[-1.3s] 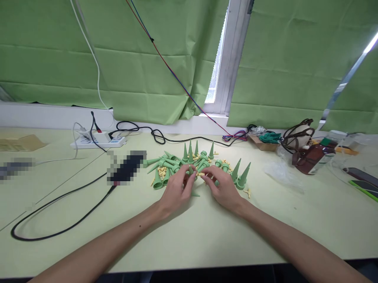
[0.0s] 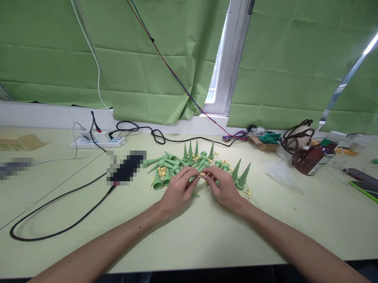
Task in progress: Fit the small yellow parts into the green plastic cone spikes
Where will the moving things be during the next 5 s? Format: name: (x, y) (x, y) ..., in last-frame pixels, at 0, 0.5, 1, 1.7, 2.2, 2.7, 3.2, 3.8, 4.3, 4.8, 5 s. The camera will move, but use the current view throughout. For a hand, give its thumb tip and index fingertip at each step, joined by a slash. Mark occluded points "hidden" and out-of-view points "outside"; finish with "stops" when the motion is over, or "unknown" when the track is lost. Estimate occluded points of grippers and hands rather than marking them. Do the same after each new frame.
right hand: (205, 175)/(201, 175) (205, 175)/(201, 179) (205, 174)/(203, 181) (205, 173)/(212, 185) (205, 177)/(200, 174) (205, 176)/(203, 180) (206, 174)/(211, 186) (204, 177)/(200, 173) (203, 177)/(203, 181) (204, 176)/(210, 188) (206, 174)/(211, 187)

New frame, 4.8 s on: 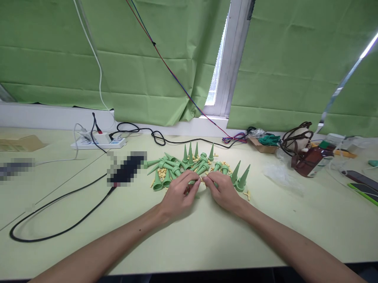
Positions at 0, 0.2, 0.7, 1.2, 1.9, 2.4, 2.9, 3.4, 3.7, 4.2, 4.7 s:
right hand: (204, 178)/(210, 190) (206, 175)/(210, 188) (203, 181)/(201, 181) (204, 181)/(203, 184) (203, 182)/(199, 182) (203, 182)/(200, 183) (203, 182)/(201, 183) (203, 181)/(201, 184) (202, 182)/(200, 184) (203, 183)/(204, 186) (203, 182)/(203, 186)

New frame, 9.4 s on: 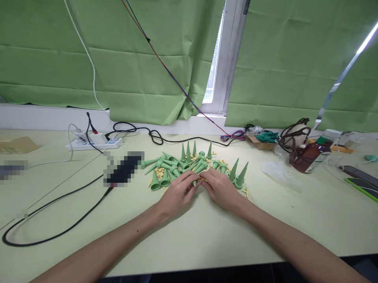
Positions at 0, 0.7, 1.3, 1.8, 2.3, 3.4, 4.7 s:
right hand: (202, 180)/(200, 182) (201, 183)/(202, 188) (201, 183)/(203, 190) (201, 183)/(202, 187) (205, 180)/(200, 170) (202, 181)/(198, 179) (196, 184)/(193, 187)

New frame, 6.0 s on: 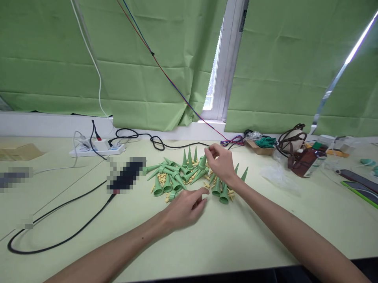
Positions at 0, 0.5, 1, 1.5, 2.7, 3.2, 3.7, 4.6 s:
green plastic cone spike: (204, 160) (187, 141) (185, 149) stops
left hand: (205, 200)/(210, 197) (207, 201)/(211, 198) (207, 202)/(211, 198) (207, 203)/(210, 201) (206, 202)/(208, 206) (207, 202)/(208, 207) (207, 203)/(208, 207) (203, 194)/(205, 197)
right hand: (206, 149)/(208, 156) (188, 128)/(189, 134) (184, 137)/(185, 141) (184, 142)/(186, 147) (206, 170)/(204, 169) (209, 171)/(204, 173) unknown

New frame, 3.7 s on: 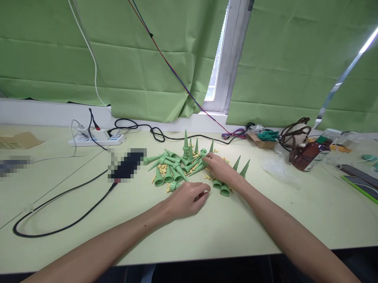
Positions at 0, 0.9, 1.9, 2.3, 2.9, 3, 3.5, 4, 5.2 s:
green plastic cone spike: hidden (205, 164) (195, 162) (191, 158) stops
left hand: (207, 194)/(208, 198) (203, 185)/(206, 188) (198, 171)/(200, 171) (195, 170)/(191, 172) (193, 175)/(195, 165) (193, 175)/(196, 166) (193, 173)/(194, 167) (197, 178)/(198, 175) (196, 172)/(196, 163)

